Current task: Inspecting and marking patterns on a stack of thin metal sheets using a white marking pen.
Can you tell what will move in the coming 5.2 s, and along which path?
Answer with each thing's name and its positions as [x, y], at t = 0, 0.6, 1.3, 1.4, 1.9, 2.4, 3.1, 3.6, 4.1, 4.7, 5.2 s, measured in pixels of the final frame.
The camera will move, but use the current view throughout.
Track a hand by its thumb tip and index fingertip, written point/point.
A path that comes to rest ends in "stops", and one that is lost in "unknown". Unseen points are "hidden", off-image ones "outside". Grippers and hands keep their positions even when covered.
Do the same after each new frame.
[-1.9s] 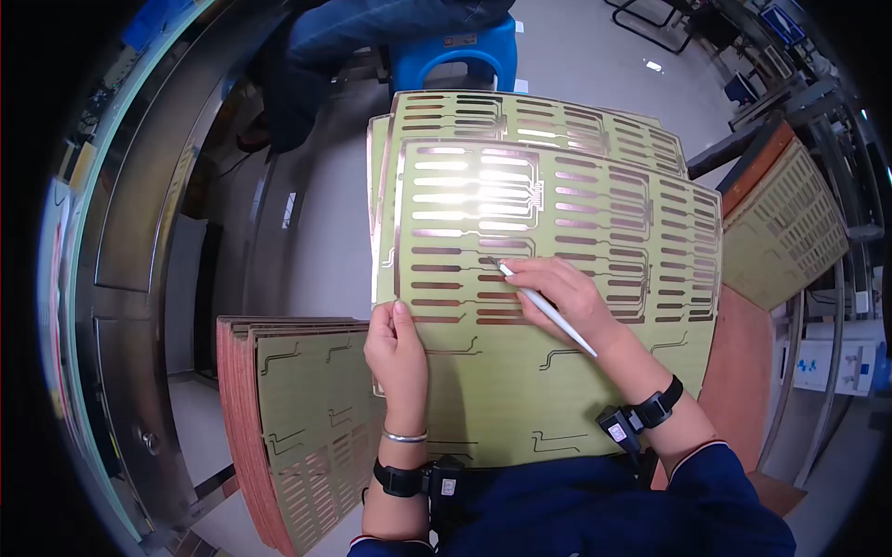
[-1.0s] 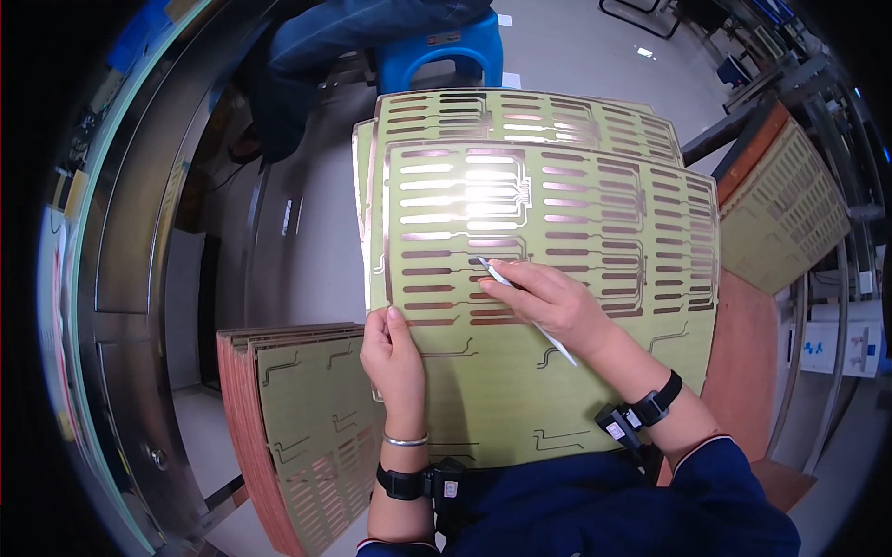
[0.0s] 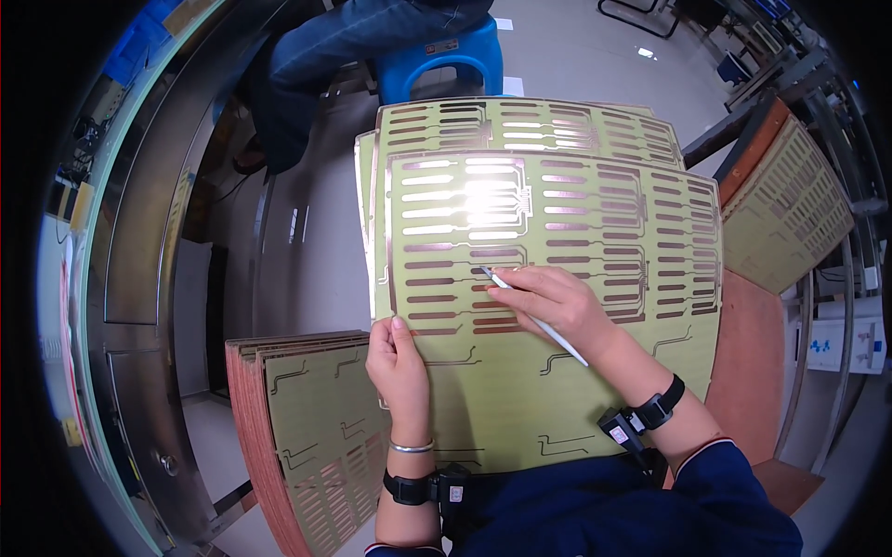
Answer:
white marking pen: [537, 317] [540, 316] [535, 317] [534, 319] [717, 297] [734, 297] [863, 250] [791, 303] [747, 327] [749, 331] [760, 331]
green sheet with copper patterns: [546, 304] [548, 304] [546, 306] [548, 309] [554, 296] [579, 297] [729, 303] [592, 277] [571, 277] [583, 282] [571, 255]
left hand: [393, 319]/[408, 332] [395, 318]/[407, 329] [393, 318]/[406, 334] [394, 321]/[408, 334] [377, 319]/[395, 334] [358, 315]/[378, 324] [304, 324]/[279, 302] [395, 362]/[394, 326] [420, 358]/[425, 337] [397, 346]/[413, 344] [356, 356]/[379, 354]
right hand: [520, 307]/[499, 290] [522, 307]/[501, 286] [520, 306]/[499, 291] [523, 308]/[499, 292] [703, 265]/[705, 246] [721, 267]/[712, 262] [857, 316]/[860, 278] [746, 286]/[738, 269] [741, 317]/[731, 299] [739, 313]/[735, 299] [750, 312]/[746, 289]

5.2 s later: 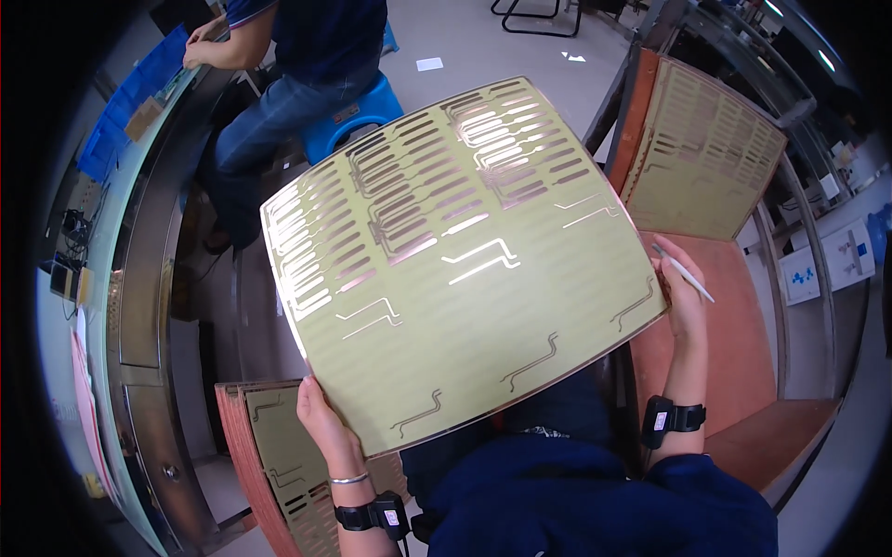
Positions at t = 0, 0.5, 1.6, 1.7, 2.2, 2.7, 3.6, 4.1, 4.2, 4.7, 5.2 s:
white marking pen: [684, 273] [688, 272] [624, 348] [615, 361] [605, 380] [600, 380] [601, 378] [604, 374] [618, 371] [640, 359] [687, 346]
green sheet with copper patterns: [446, 258] [457, 252] [424, 307] [419, 303] [410, 299] [414, 296] [413, 296] [417, 296] [415, 295] [418, 294] [416, 266]
left hand: [308, 376]/[326, 373] [298, 383]/[316, 381] [280, 386]/[289, 386] [278, 386]/[287, 387] [278, 387]/[281, 388] [279, 388]/[287, 390] [279, 388]/[285, 391] [280, 387]/[288, 390] [278, 387]/[288, 389] [268, 412]/[306, 410] [284, 408]/[320, 400]
right hand: [664, 258]/[656, 239] [667, 255]/[656, 236] [599, 335]/[596, 314] [594, 348]/[591, 334] [578, 364]/[581, 351] [574, 364]/[578, 354] [575, 361]/[580, 354] [576, 359]/[581, 351] [587, 352]/[592, 345] [630, 329]/[628, 317] [672, 305]/[664, 296]

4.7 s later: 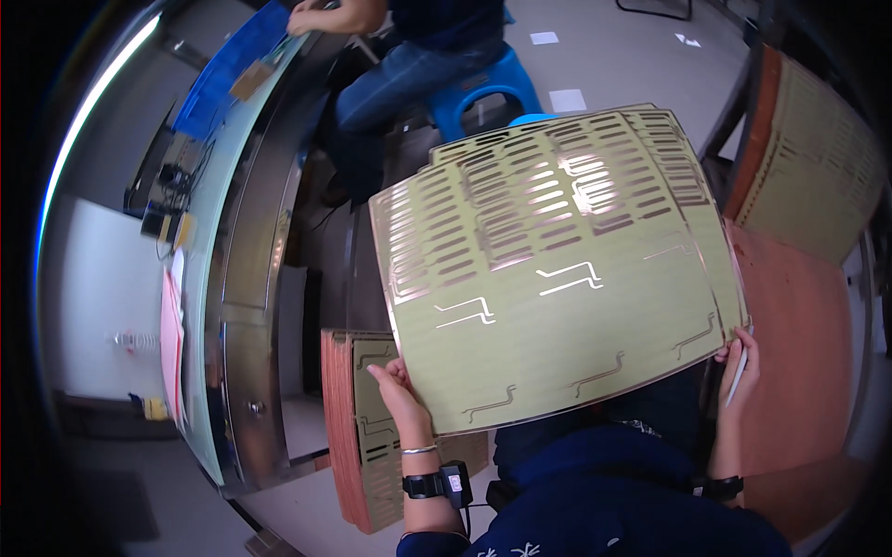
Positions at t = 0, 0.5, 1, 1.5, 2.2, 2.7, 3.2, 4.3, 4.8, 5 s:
white marking pen: [737, 375] [782, 372] [784, 375] [784, 376] [777, 391] [838, 420] [859, 431] [752, 277] [571, 402] [563, 410]
green sheet with copper patterns: [544, 272] [560, 237] [588, 236] [583, 227] [665, 122] [833, 237] [819, 329] [809, 175] stops
green sheet with copper patterns: [683, 181] [683, 181] [683, 181] [683, 181] [683, 181] [683, 181] [683, 181] [577, 250] [577, 262] [571, 262]
left hand: [368, 365]/[407, 368] [388, 364]/[425, 361] [422, 351]/[452, 354] [417, 351]/[441, 356] [452, 307]/[473, 291] [578, 321]/[602, 311] [503, 319]/[519, 312] [442, 364]/[446, 376] [466, 370]/[463, 389] [466, 368]/[463, 388]
right hand: [735, 341]/[735, 329] [777, 325]/[771, 314] [783, 329]/[774, 324] [785, 327]/[777, 318] [773, 359]/[769, 307] unknown

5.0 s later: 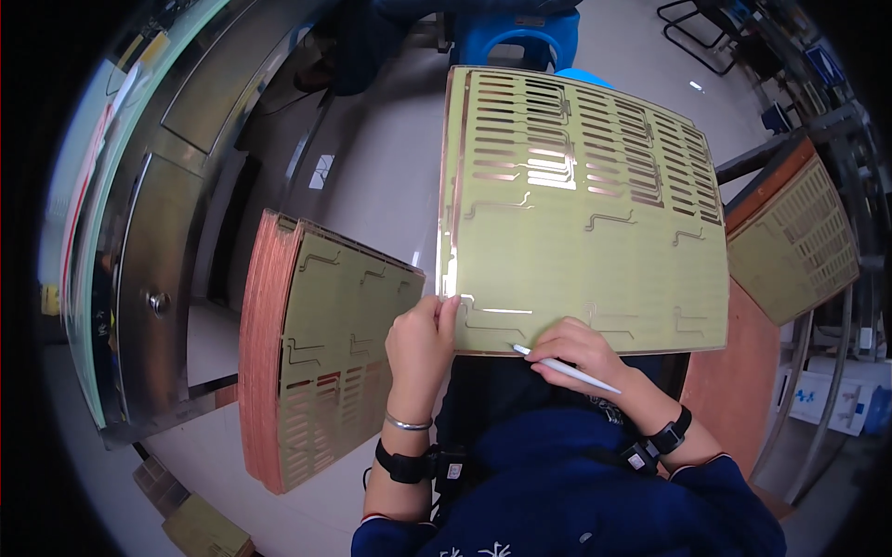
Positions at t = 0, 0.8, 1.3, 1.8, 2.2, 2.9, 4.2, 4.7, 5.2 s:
white marking pen: [567, 369] [564, 373] [574, 371] [571, 370] [568, 371] [605, 347] [559, 345] [553, 332] [537, 323]
green sheet with copper patterns: [585, 220] [574, 226] [578, 225] [581, 225] [583, 224] [577, 250] [543, 247] [538, 247] [534, 244]
left hand: [454, 297]/[439, 322] [457, 294]/[440, 320] [458, 295]/[439, 321] [456, 296]/[439, 322] [457, 297]/[440, 321] [457, 373]/[442, 389] [497, 354]/[507, 327] [493, 351]/[504, 323] [476, 339]/[486, 309]
right hand: [539, 368]/[535, 358] [544, 369]/[534, 362] [547, 365]/[542, 357] [546, 363]/[542, 357] [545, 360]/[541, 354] [574, 344]/[563, 332] [530, 331]/[527, 322] [522, 325]/[517, 312] [509, 317]/[500, 304]

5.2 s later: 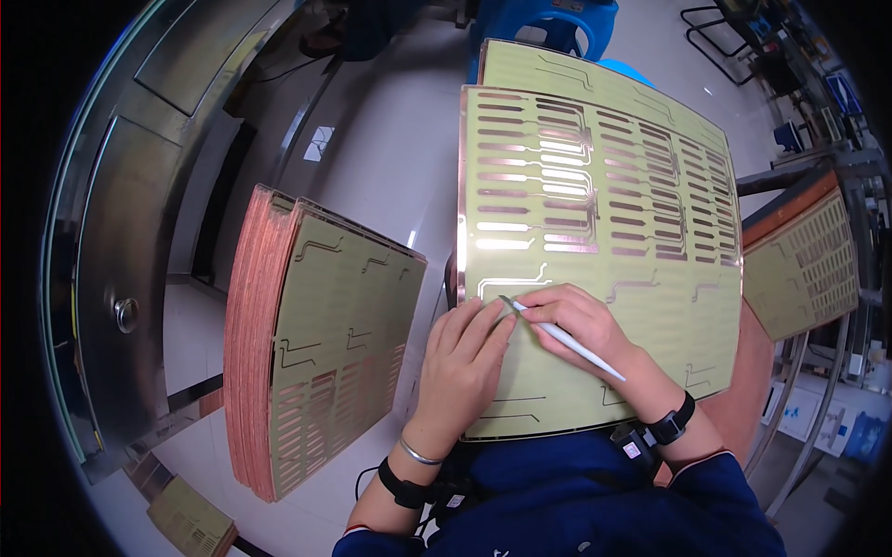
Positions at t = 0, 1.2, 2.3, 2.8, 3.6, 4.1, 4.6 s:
white marking pen: [566, 338] [601, 404] [600, 405] [640, 371] [631, 354] [626, 360] [640, 350]
green sheet with copper patterns: [604, 269] [607, 273] [610, 275] [611, 275] [619, 244] [617, 241] [626, 244]
left hand: [496, 348]/[512, 318] [513, 394]/[541, 374] [514, 392]/[534, 376] [539, 393]/[557, 363] [568, 398]/[598, 362] [570, 376]/[594, 348] [548, 337]/[568, 307]
right hand: [535, 327]/[529, 315] [572, 391]/[570, 382] [566, 389]/[570, 386] [605, 357]/[608, 348] [603, 342]/[605, 326] [597, 343]/[602, 330] [609, 337]/[613, 323]

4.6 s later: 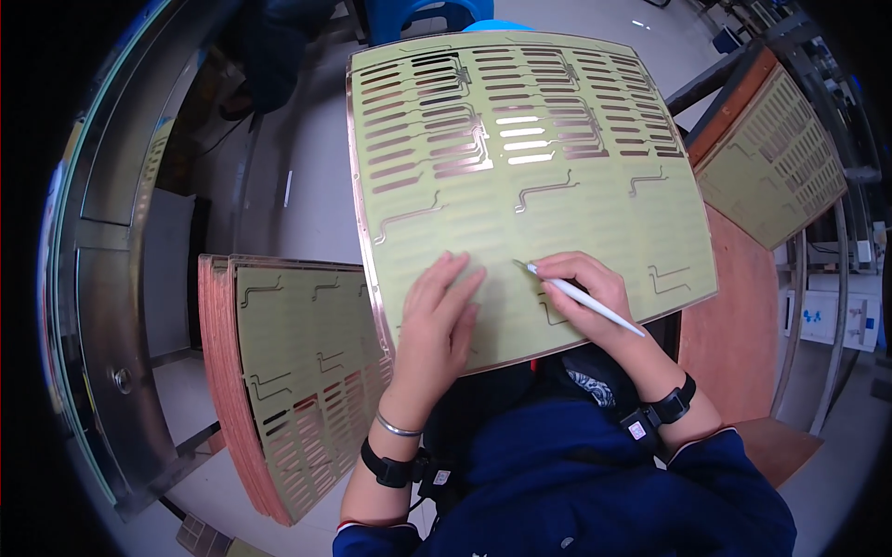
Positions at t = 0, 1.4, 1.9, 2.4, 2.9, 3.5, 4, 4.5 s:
white marking pen: [583, 298] [581, 362] [588, 286] [580, 287] [589, 281] [573, 303] [588, 286] [624, 250]
left hand: [475, 311]/[483, 275] [472, 314]/[487, 278] [503, 300]/[521, 261] [503, 298]/[520, 255] [497, 295]/[510, 256] [482, 290]/[488, 273] [494, 291]/[495, 250] [557, 274]/[571, 239]
right hand: [544, 293]/[540, 277] [545, 355]/[542, 348] [554, 273]/[550, 259] [548, 274]/[545, 258] [550, 271]/[549, 256] [538, 297]/[533, 285] [550, 280]/[546, 268] [593, 234]/[592, 220]

